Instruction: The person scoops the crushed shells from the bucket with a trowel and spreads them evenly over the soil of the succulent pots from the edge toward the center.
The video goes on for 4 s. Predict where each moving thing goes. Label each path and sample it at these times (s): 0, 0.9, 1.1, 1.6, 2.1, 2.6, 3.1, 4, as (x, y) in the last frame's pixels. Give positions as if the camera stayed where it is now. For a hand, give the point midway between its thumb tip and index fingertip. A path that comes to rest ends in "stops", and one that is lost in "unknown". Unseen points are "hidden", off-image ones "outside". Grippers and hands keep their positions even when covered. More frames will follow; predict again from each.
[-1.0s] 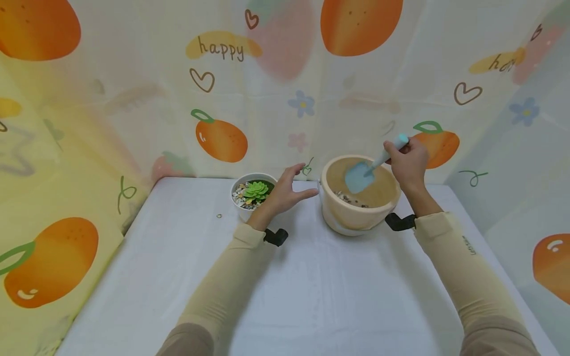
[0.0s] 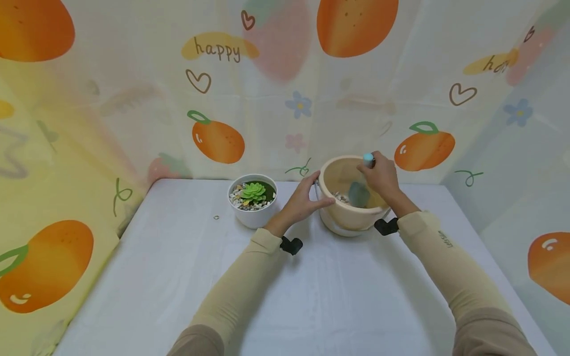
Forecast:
light blue trowel: (362, 182) (344, 187) (345, 187) (346, 186) (352, 187) (353, 187) (358, 182) (371, 173)
right hand: (357, 164) (338, 174) (340, 175) (341, 173) (350, 169) (359, 165) (370, 161) (393, 151)

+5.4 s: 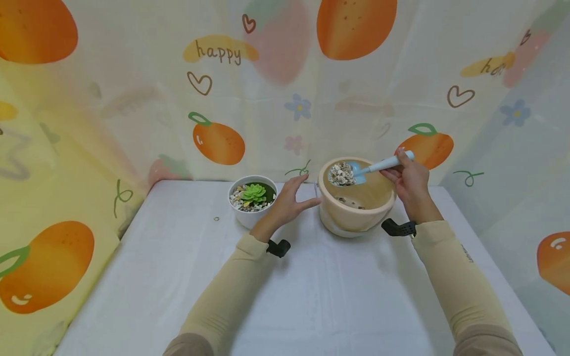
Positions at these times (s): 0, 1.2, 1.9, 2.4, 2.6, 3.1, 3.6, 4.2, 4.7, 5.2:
light blue trowel: (365, 170) (352, 169) (337, 169) (323, 172) (315, 174) (302, 176) (291, 175) (282, 176) (278, 178) (275, 178)
left hand: (308, 187) (281, 184) (260, 188) (247, 185) (243, 185) (237, 188) (237, 191) (234, 193) (237, 196) (238, 196)
right hand: (392, 149) (377, 150) (362, 151) (347, 155) (339, 156) (326, 159) (316, 157) (303, 158) (297, 160) (291, 161)

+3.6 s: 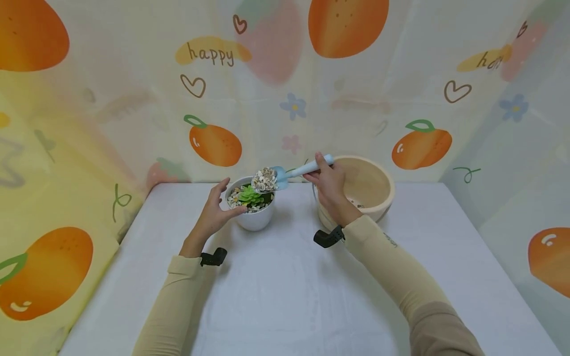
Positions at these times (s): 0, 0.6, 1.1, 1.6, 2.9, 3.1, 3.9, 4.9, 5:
light blue trowel: (288, 175) (279, 177) (275, 179) (271, 179) stops
right hand: (312, 157) (299, 158) (293, 160) (287, 161) (281, 161) stops

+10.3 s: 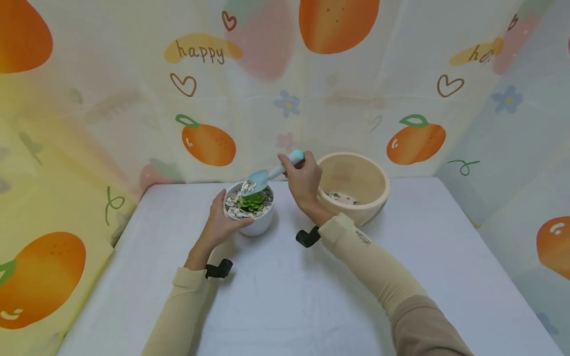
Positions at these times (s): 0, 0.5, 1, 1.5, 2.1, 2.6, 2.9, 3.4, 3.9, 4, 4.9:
light blue trowel: (270, 175) (269, 175) (268, 178) (268, 177) (267, 178) (276, 170) (286, 163) (307, 156) (337, 152) (339, 152) (356, 167)
left hand: (234, 204) (235, 204) (233, 204) (235, 206) (235, 205) (235, 202) (235, 202) (234, 202) (239, 197) (240, 196) (285, 190)
right hand: (280, 158) (279, 161) (279, 163) (278, 163) (273, 166) (284, 157) (295, 149) (321, 138) (353, 133) (356, 133) (368, 145)

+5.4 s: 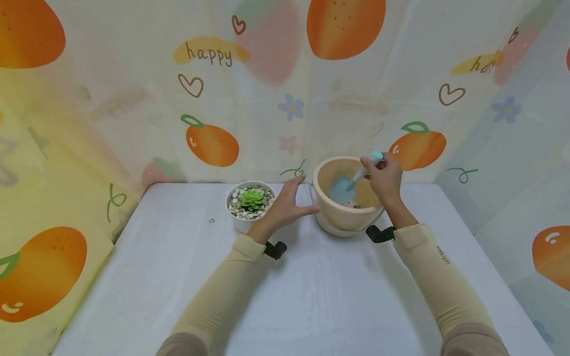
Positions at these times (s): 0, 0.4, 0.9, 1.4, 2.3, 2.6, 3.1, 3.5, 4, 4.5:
light blue trowel: (354, 180) (348, 187) (339, 186) (347, 188) (356, 176) (357, 175) (355, 173) (352, 171) (346, 171) (339, 170)
right hand: (358, 159) (345, 170) (338, 169) (358, 164) (378, 158) (381, 156) (379, 153) (376, 152) (368, 153) (364, 156)

